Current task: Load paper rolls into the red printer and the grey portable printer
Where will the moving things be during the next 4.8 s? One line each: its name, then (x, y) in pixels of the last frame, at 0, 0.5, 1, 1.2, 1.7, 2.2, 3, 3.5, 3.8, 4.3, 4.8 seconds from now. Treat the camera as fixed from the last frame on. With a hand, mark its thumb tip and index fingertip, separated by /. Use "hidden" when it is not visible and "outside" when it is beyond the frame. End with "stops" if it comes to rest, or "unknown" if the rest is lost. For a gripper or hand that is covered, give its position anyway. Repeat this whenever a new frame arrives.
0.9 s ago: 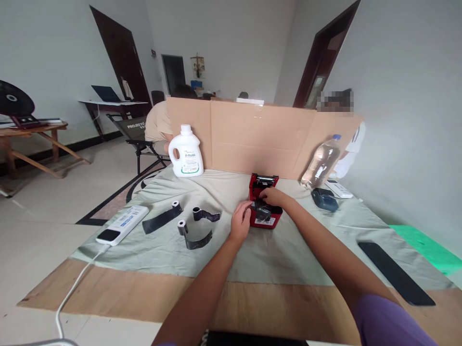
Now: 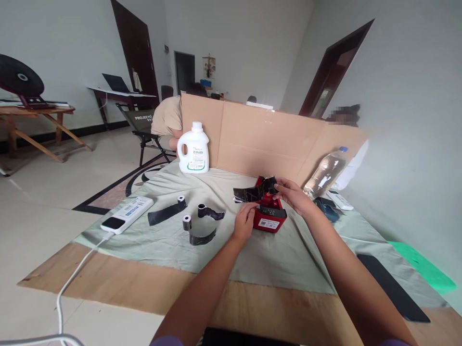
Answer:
black paper roll with loose tail: (267, 186) (247, 187) (240, 193) (237, 194) (223, 187) (201, 188) (197, 192) stops
black paper roll with white end and loose tail: (188, 224) (188, 224) (188, 224) (188, 224) (188, 224) (188, 224) (188, 224) (188, 222) (199, 212) (286, 187) (269, 201)
left hand: (252, 209)/(259, 205) (253, 208)/(259, 206) (253, 209)/(256, 210) (252, 210)/(255, 207) (252, 209)/(257, 212) (253, 209)/(258, 205) (253, 208)/(259, 204) (252, 208)/(259, 204) (252, 208)/(259, 205) (255, 211)/(259, 205) (270, 223)/(264, 204)
right hand: (273, 186)/(271, 183) (254, 185)/(251, 183) (244, 186)/(245, 188) (241, 186)/(241, 192) (222, 177)/(229, 183) (198, 184)/(197, 177) (181, 197)/(177, 199) (184, 221)/(188, 219) (200, 206)/(199, 204) (294, 187)/(288, 183) (277, 201)/(271, 197)

